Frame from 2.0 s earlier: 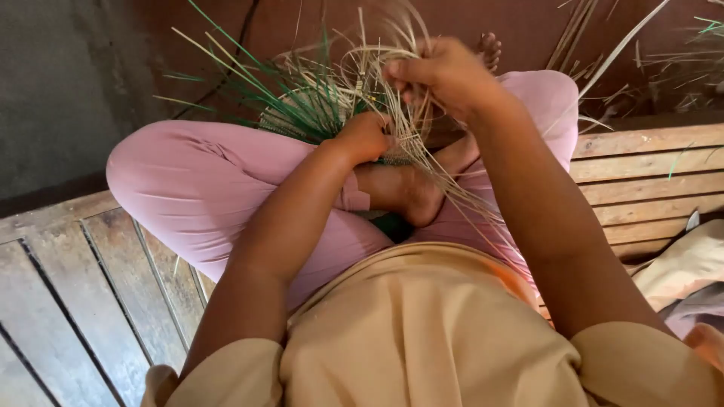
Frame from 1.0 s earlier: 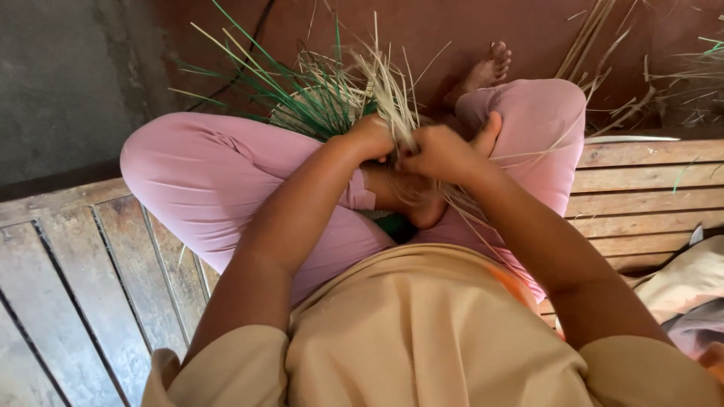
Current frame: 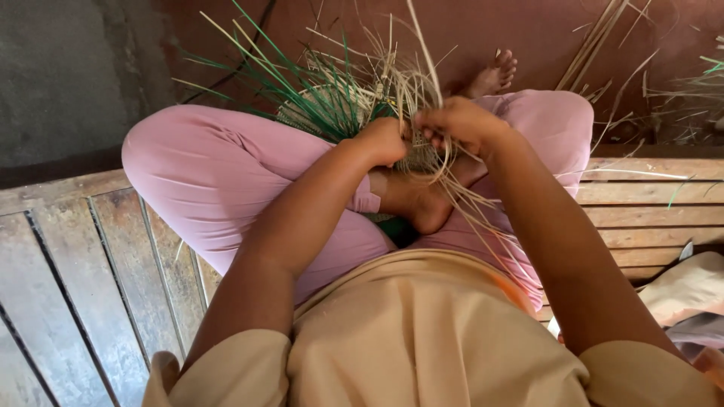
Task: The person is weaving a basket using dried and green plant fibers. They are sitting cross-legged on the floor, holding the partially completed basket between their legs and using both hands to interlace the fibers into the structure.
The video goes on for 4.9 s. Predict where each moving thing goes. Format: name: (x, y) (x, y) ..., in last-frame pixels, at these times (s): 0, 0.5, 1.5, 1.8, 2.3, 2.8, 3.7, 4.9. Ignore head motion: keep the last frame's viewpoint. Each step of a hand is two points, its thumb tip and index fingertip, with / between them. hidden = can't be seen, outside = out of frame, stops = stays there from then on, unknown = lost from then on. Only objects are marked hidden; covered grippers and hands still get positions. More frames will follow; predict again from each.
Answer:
left hand: (408, 149)/(399, 159) (410, 145)/(400, 149) (415, 142)/(406, 150) (414, 145)/(401, 152) (412, 141)/(403, 146) (414, 139)/(400, 143) (410, 139)/(403, 143) (409, 147)/(404, 149)
right hand: (414, 115)/(421, 126) (408, 131)/(420, 124) (428, 152)/(445, 147) (428, 141)/(443, 137) (424, 116)/(427, 127) (416, 138)/(426, 130) (413, 148)/(425, 139) (421, 122)/(428, 136)

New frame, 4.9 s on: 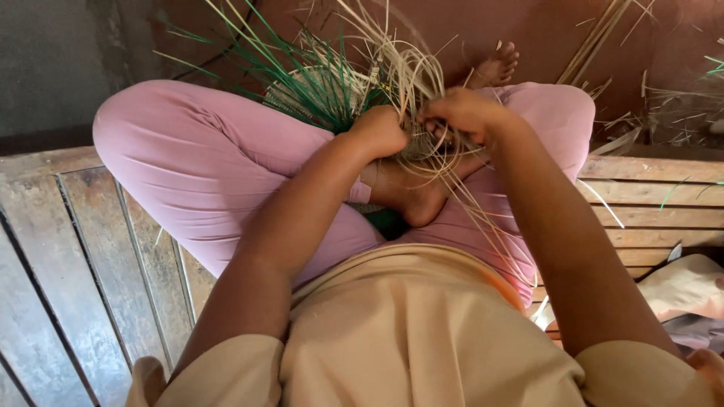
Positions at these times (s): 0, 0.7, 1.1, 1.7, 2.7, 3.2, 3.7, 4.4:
left hand: (406, 134)/(401, 136) (416, 129)/(406, 127) (412, 131)/(420, 135) (414, 137)/(409, 135) (415, 132)/(406, 125) (425, 126)/(408, 127) (424, 133)/(404, 135) (413, 129)/(408, 134)
right hand: (419, 108)/(426, 123) (411, 147)/(422, 140) (440, 111)/(437, 99) (424, 139)/(439, 142) (415, 118)/(433, 111) (423, 134)/(433, 117) (437, 130)/(455, 122) (441, 111)/(451, 83)

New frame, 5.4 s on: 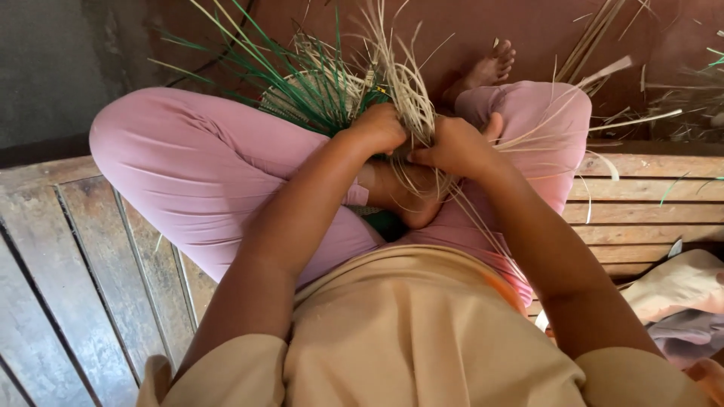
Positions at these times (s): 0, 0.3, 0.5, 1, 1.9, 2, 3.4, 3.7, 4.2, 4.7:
left hand: (412, 130)/(407, 133) (416, 130)/(405, 146) (418, 128)/(406, 144) (418, 128)/(408, 143) (419, 125)/(411, 136) (420, 124)/(412, 135) (420, 121)/(414, 128) (419, 116)/(414, 123) (423, 131)/(411, 128) (422, 129)/(411, 127)
right hand: (405, 151)/(428, 145) (435, 129)/(436, 116) (406, 158)/(429, 149) (428, 72)/(436, 78) (420, 135)/(429, 112) (433, 122)/(442, 99) (416, 125)/(423, 120) (426, 108)/(427, 96) (431, 132)/(430, 127) (414, 159)/(431, 160)

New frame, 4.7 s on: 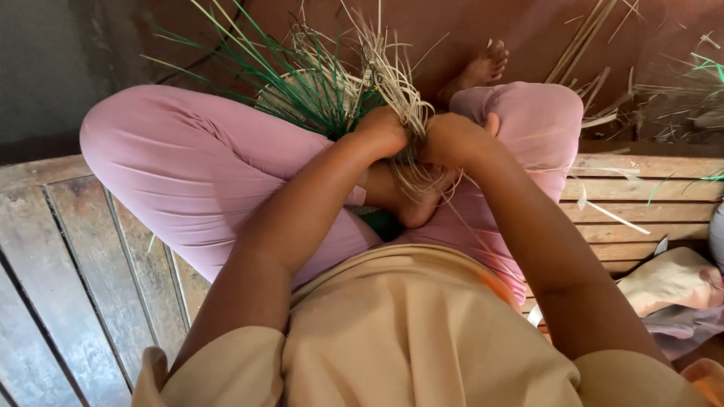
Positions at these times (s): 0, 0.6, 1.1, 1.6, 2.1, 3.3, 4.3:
left hand: (421, 126)/(410, 124) (419, 127)/(408, 127) (416, 130)/(406, 131) (418, 123)/(408, 133) (416, 128)/(403, 143) (416, 133)/(403, 135) (413, 131)/(406, 133)
right hand: (414, 157)/(430, 158) (399, 158)/(418, 145) (436, 86)/(441, 79) (414, 121)/(431, 114) (439, 131)/(439, 119) (427, 130)/(450, 131) (421, 113)/(433, 111)

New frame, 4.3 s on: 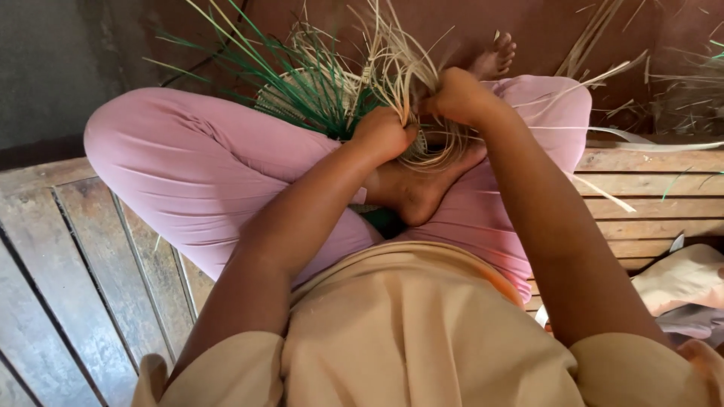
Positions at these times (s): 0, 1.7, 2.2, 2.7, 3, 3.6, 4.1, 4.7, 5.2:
partly woven basket piece with long dried fibers: (414, 120) (413, 115) (418, 117) (405, 147) (405, 147) (405, 147) (421, 142) (405, 143) (404, 142)
right hand: (423, 110)/(435, 108) (469, 131)/(460, 134) (556, 40)/(544, 40) (607, 227)/(596, 221) (505, 323)/(506, 310) (488, 217)/(486, 195) (443, 139)/(443, 139) (598, 283)/(565, 260) (382, 46)/(395, 54)

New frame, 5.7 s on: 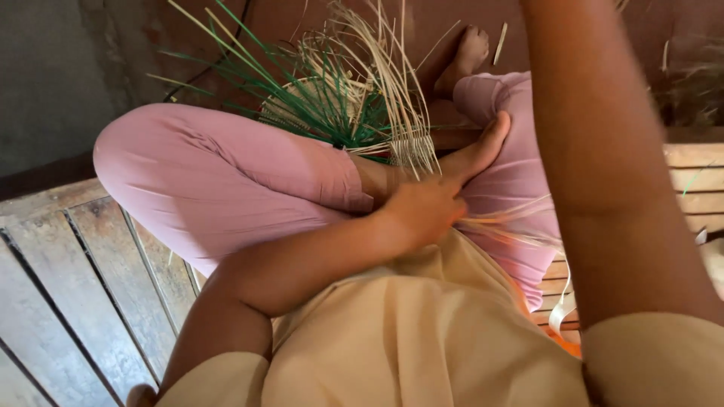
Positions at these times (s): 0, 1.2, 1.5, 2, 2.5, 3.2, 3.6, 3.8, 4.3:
partly woven basket piece with long dried fibers: (413, 150) (415, 149) (413, 149) (411, 148) (408, 150) (398, 149) (416, 153) (415, 149) (411, 150)
left hand: (459, 199)/(499, 126) (413, 122)/(412, 122) (410, 127)/(404, 124) (397, 112)/(402, 108) (391, 111)/(397, 111) (409, 43)/(430, 22) (452, 116)/(434, 117) (440, 100)/(431, 102) (432, 76)/(432, 68)
right hand: (422, 81)/outside (445, 137)/(435, 133) (444, 123)/(428, 128) (421, 120)/(419, 127) (425, 127)/(423, 132) (443, 72)/(449, 79) unknown

